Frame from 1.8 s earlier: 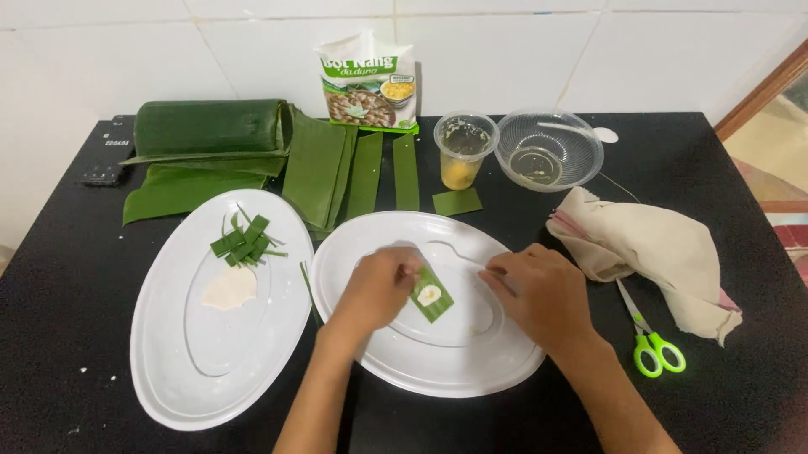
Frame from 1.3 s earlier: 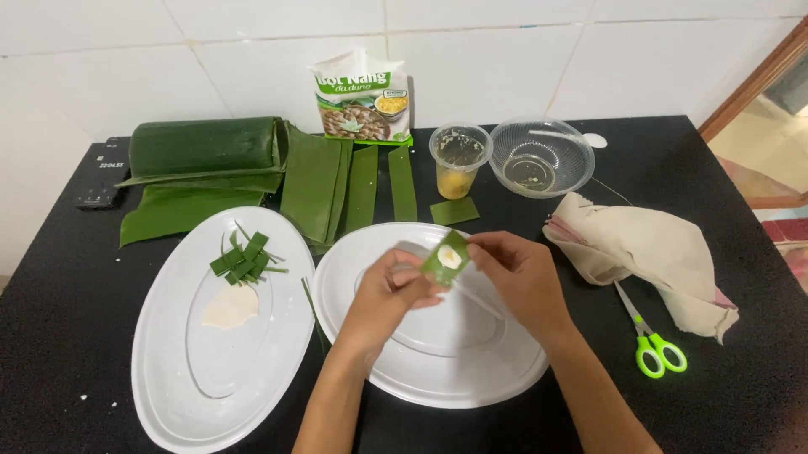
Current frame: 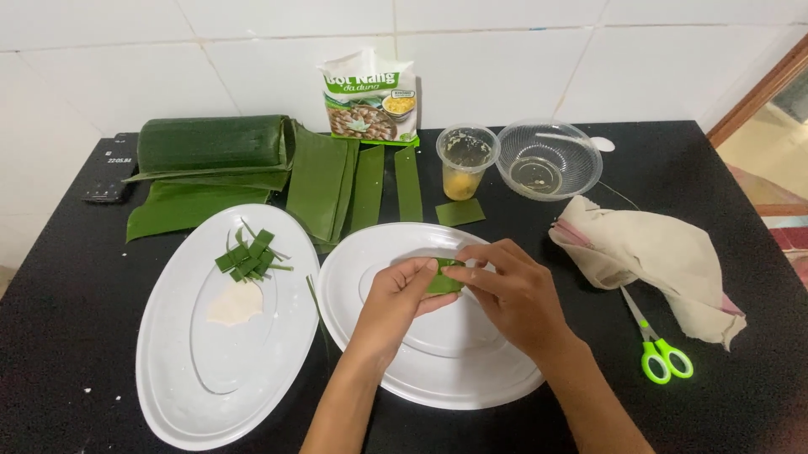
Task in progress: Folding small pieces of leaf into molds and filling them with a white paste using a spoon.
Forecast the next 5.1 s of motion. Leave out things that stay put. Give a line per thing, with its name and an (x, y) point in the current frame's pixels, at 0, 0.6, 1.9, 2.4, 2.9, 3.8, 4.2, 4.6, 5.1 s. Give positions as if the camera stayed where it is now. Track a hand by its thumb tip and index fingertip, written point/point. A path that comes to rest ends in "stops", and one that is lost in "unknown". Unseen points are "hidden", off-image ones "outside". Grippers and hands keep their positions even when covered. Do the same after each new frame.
small banana leaf wrapper with white filling: (443, 277) (442, 276) (455, 289) (450, 284) (446, 290) (451, 270) (445, 273) (441, 268) (445, 264)
left hand: (436, 261)/(453, 264) (433, 264)/(449, 266) (456, 283)/(459, 285) (451, 283)/(455, 284) (448, 285)/(436, 263) (449, 276)/(450, 270) (446, 274)/(447, 268) (447, 277)/(448, 263) (435, 260)/(440, 256)
right hand: (462, 273)/(447, 275) (458, 273)/(447, 268) (449, 272)/(445, 270) (451, 270)/(444, 268) (456, 275)/(453, 268) (457, 270)/(454, 260) (459, 269)/(446, 266) (459, 274)/(446, 274) (459, 270)/(450, 260)

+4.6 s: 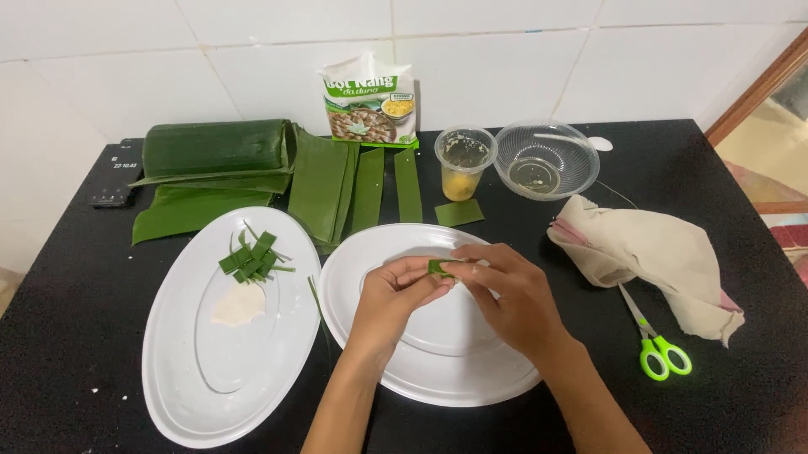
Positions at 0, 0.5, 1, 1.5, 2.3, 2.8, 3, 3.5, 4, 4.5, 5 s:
small banana leaf wrapper with white filling: (441, 267) (444, 264) (452, 275) (444, 274) (284, 357) (282, 358) (324, 346) (429, 258) (418, 268) (425, 277) (452, 306)
long thin leaf strip: (319, 313) (319, 313) (319, 313) (319, 313) (294, 326) (283, 330) (314, 341) (428, 327) (448, 343) (461, 320) (445, 321)
left hand: (446, 276)/(447, 263) (435, 260)/(439, 256) (453, 273)/(453, 270) (440, 267)/(436, 257) (274, 357)/(276, 345) (274, 361)/(281, 347) (327, 351)/(321, 331) (428, 265)/(434, 245) (416, 274)/(419, 266) (425, 283)/(423, 266) (453, 307)/(450, 306)
right hand: (458, 274)/(445, 273) (458, 270)/(449, 260) (457, 268)/(454, 268) (453, 280)/(450, 277) (309, 281)/(325, 287) (299, 262)/(313, 281) (349, 247)/(350, 261) (464, 267)/(465, 257) (456, 283)/(455, 277) (453, 271)/(453, 268) (457, 260)/(455, 253)

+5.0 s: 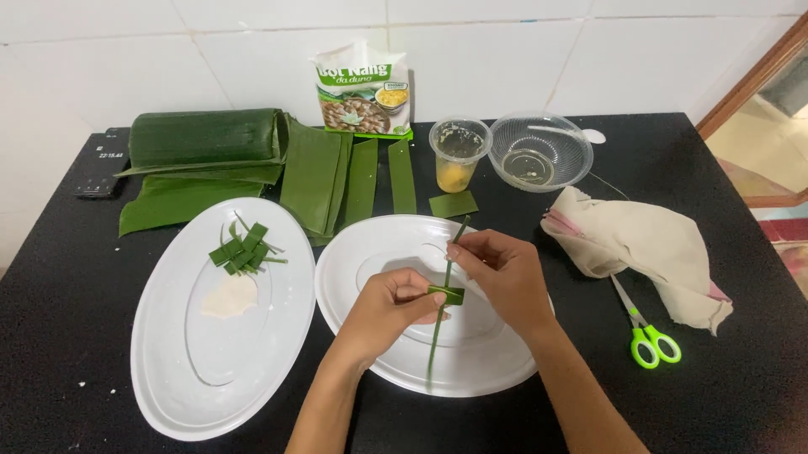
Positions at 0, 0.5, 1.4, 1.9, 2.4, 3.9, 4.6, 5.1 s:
small banana leaf wrapper with white filling: (447, 295) (446, 294) (415, 263) (412, 262) (403, 251) (444, 306) (437, 285) (432, 290)
long thin leaf strip: (442, 305) (444, 303) (415, 286) (411, 285) (403, 275) (437, 310) (430, 286) (435, 288)
left hand: (448, 297)/(445, 296) (447, 294)/(448, 288) (415, 265)/(417, 264) (409, 264)/(410, 263) (394, 253)/(401, 254) (443, 308)/(441, 305) (437, 293)/(436, 296) (426, 299)/(424, 300)
right hand: (451, 250)/(449, 243) (451, 249)/(449, 238) (433, 299)/(426, 291) (426, 313)/(419, 298) (424, 302)/(417, 292) (444, 278)/(464, 253) (437, 278)/(433, 276) (438, 289)/(443, 292)

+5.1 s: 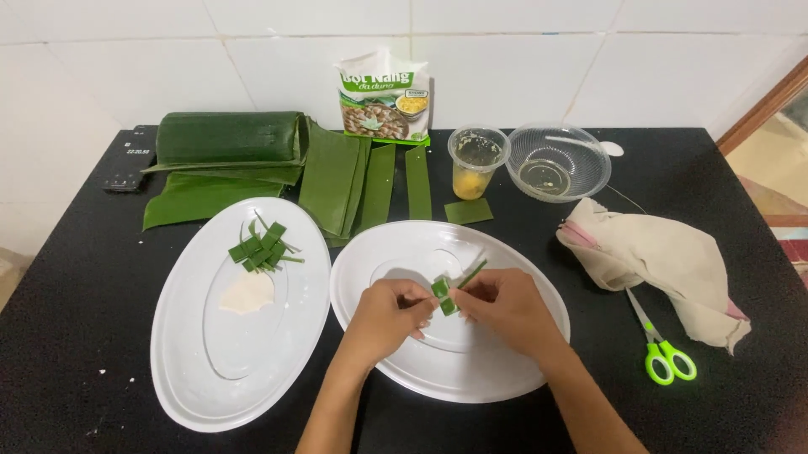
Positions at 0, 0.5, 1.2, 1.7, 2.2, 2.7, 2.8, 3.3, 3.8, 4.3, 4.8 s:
left hand: (438, 304)/(436, 305) (450, 297)/(443, 302) (445, 291)/(448, 290) (445, 292)/(446, 301) (442, 286)/(446, 307) (444, 285)/(445, 300) (444, 286)/(446, 301) (446, 288)/(447, 292) (443, 297)/(440, 297) (441, 299)/(437, 302) (440, 303)/(435, 306)
right hand: (450, 294)/(455, 298) (455, 300)/(459, 303) (459, 294)/(453, 294) (456, 292)/(457, 278) (461, 279)/(454, 274) (455, 304)/(451, 302) (452, 304)/(449, 303) (448, 297)/(455, 297) (446, 297)/(439, 287) (449, 285)/(451, 269) (457, 282)/(453, 266)

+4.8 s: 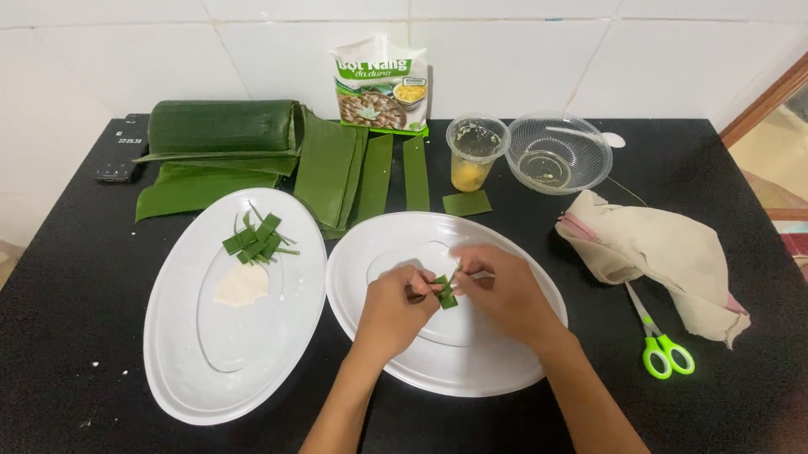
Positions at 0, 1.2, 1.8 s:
small banana leaf wrapper with white filling: (444, 293) (434, 266) (433, 266)
long thin leaf strip: (444, 290) (432, 264) (433, 266)
left hand: (437, 295)/(433, 298) (398, 258)/(405, 261) (422, 263)/(409, 259)
right hand: (455, 275)/(452, 258) (473, 282)/(445, 277) (474, 285)/(435, 270)

